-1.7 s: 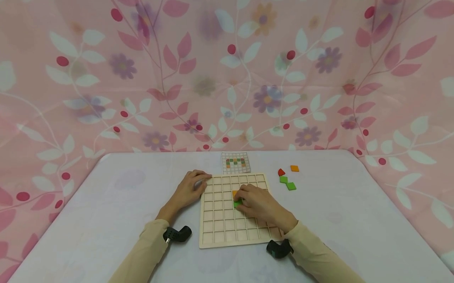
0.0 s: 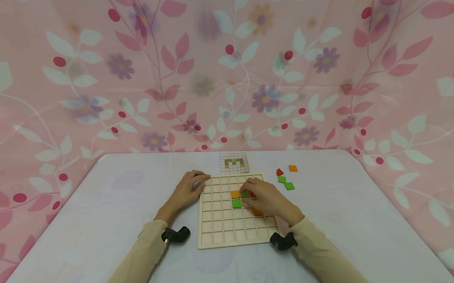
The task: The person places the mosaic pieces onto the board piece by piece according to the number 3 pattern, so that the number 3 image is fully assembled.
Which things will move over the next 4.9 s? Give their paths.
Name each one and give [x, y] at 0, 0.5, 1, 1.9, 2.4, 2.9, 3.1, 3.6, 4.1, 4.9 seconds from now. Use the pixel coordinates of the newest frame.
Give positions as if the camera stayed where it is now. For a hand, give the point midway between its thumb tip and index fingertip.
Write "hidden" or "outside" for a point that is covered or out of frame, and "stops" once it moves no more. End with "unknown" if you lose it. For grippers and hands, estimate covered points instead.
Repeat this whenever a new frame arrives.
right hand: [240, 200] [245, 196] [238, 206] [251, 193] [266, 183] [280, 181] [282, 182] [288, 184] [288, 185] [291, 188]

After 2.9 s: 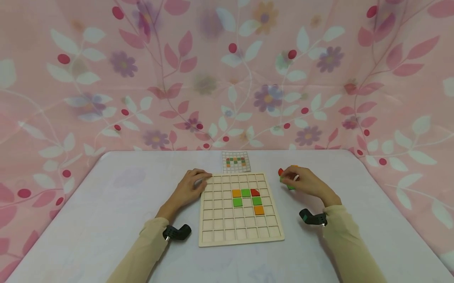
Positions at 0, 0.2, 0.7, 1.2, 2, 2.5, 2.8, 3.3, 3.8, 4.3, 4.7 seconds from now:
green square tile: [291, 187] [291, 187] [291, 187] [292, 185] [292, 184] [292, 183] [292, 181] [292, 180] [280, 178] [267, 181] [256, 182]
right hand: [281, 181] [284, 182] [290, 184] [290, 185] [292, 188] [292, 185] [293, 184] [292, 183] [280, 182] [266, 183] [256, 185]

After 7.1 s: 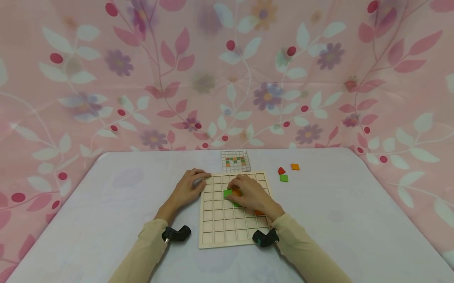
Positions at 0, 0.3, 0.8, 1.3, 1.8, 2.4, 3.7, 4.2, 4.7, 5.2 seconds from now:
right hand: [226, 196] [225, 196] [225, 196] [225, 196] [225, 196] [228, 194] [280, 167] [280, 171] stops

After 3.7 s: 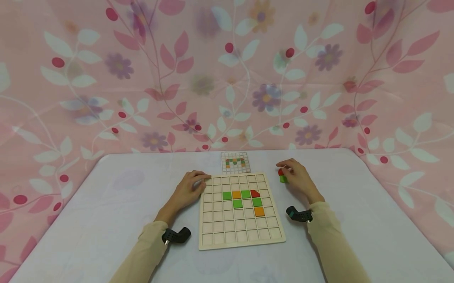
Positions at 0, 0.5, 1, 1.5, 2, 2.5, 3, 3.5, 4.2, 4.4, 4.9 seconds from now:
red quarter-circle tile: [281, 172] [281, 172] [281, 171] [281, 171] [281, 171] [276, 167] [258, 171] [246, 178] [236, 183] [232, 186] [223, 193]
right hand: [279, 168] [280, 172] [280, 172] [278, 173] [278, 173] [273, 169] [256, 172] [244, 180] [233, 185] [229, 189] [220, 196]

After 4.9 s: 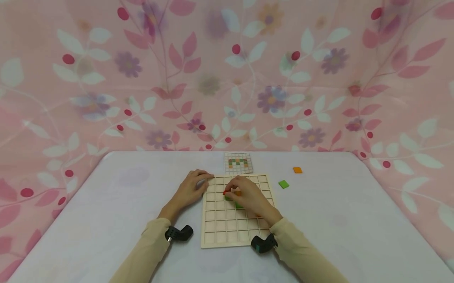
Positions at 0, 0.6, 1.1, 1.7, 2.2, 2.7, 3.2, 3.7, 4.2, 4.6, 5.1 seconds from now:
right hand: [224, 195] [219, 198] [218, 198] [217, 198] [217, 199] [217, 199] [218, 198] [230, 186] [244, 179] [261, 175] [283, 177]

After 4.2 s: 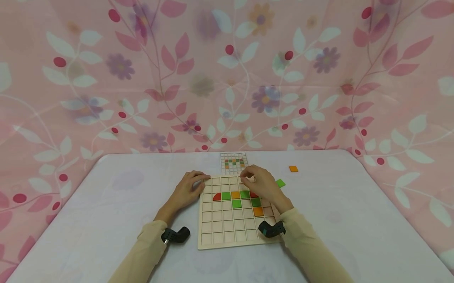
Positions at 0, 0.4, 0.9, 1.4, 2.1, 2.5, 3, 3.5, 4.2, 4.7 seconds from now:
green square tile: [281, 183] [281, 183] [281, 183] [280, 183] [280, 182] [281, 182] [280, 179] [273, 177] [258, 180] [247, 184]
right hand: [240, 179] [257, 174] [278, 176] [278, 185] [280, 184] [280, 184] [280, 181] [273, 180] [257, 183] [246, 187]

